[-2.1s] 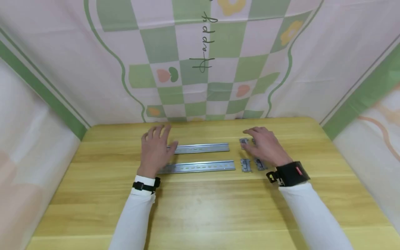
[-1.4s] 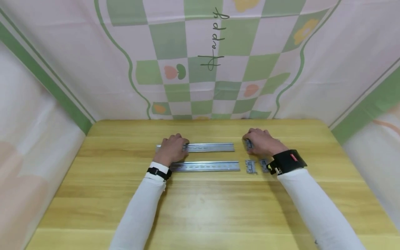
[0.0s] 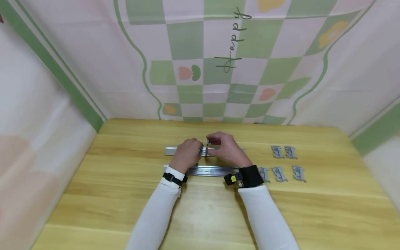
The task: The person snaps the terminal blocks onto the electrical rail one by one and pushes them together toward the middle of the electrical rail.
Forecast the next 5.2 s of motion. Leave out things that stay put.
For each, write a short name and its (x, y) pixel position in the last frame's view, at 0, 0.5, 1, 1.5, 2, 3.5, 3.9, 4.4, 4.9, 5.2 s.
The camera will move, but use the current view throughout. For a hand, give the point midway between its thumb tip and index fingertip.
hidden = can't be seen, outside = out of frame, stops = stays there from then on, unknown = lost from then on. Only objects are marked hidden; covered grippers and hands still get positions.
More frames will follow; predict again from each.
grey terminal block: (277, 152) (277, 152) (277, 152) (277, 152) (277, 152) (277, 152) (277, 152) (274, 150) (270, 148) (263, 145)
right hand: (215, 144) (214, 145) (214, 147) (213, 148) (212, 148) (212, 149) (211, 149) (259, 148) (282, 151) (269, 146)

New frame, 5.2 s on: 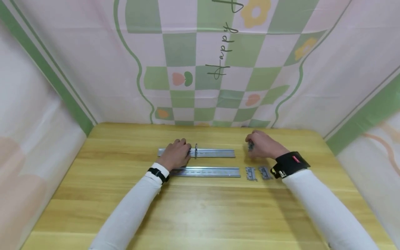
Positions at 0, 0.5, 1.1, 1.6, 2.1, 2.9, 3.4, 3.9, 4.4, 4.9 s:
grey terminal block: (251, 145) (214, 148) (200, 149) stops
right hand: (255, 147) (223, 145) (207, 146) (207, 148) (207, 149) (207, 150) (206, 150) (205, 150) (229, 147) (277, 149)

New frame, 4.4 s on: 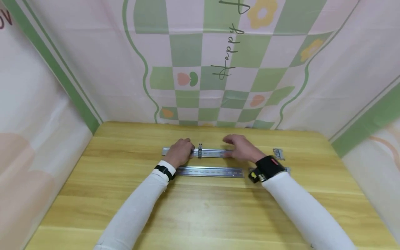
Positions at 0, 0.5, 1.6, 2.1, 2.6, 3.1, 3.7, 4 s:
grey terminal block: (279, 153) (276, 150) (233, 148) (209, 149) (206, 149) stops
right hand: (233, 147) (281, 150) (240, 148) (217, 148) (214, 148) stops

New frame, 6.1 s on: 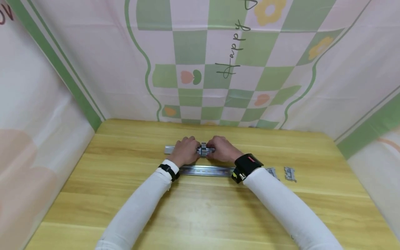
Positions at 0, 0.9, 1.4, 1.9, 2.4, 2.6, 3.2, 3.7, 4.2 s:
grey terminal block: hidden hidden hidden (257, 175) (257, 173) (258, 173) (224, 168) (204, 168) (203, 168)
left hand: (207, 154) (211, 149) (210, 149) (188, 151) (206, 172) stops
right hand: (214, 154) (214, 150) (215, 149) (244, 155) (264, 174) (264, 174) (229, 169) (212, 167) (211, 168)

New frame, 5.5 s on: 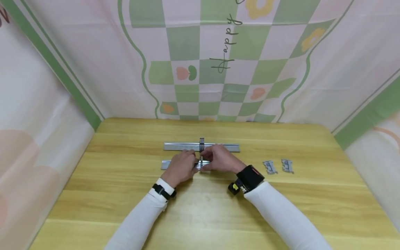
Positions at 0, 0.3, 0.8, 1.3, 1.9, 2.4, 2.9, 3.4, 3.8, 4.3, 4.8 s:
grey terminal block: (270, 167) (270, 167) (270, 167) (270, 167) (270, 167) (270, 167) (268, 166) (267, 166) (227, 162) (204, 162) (203, 162)
right hand: (208, 163) (208, 163) (208, 163) (208, 164) (218, 159) (271, 170) (275, 169) (270, 168) (235, 162) (211, 160) (210, 162)

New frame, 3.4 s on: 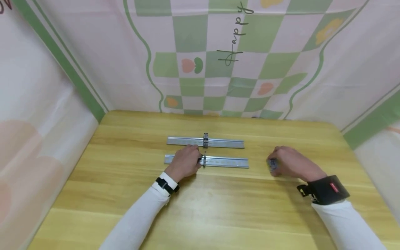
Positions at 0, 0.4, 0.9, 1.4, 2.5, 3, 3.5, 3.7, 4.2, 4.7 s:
grey terminal block: (273, 165) (232, 159) (208, 159) stops
grey terminal block: (294, 164) (294, 164) (294, 164) (294, 164) (294, 164) (294, 164) (293, 164) (292, 165) (254, 158) (210, 158)
right hand: (276, 167) (239, 159) (215, 157) (214, 158) (214, 159) (227, 156) unknown

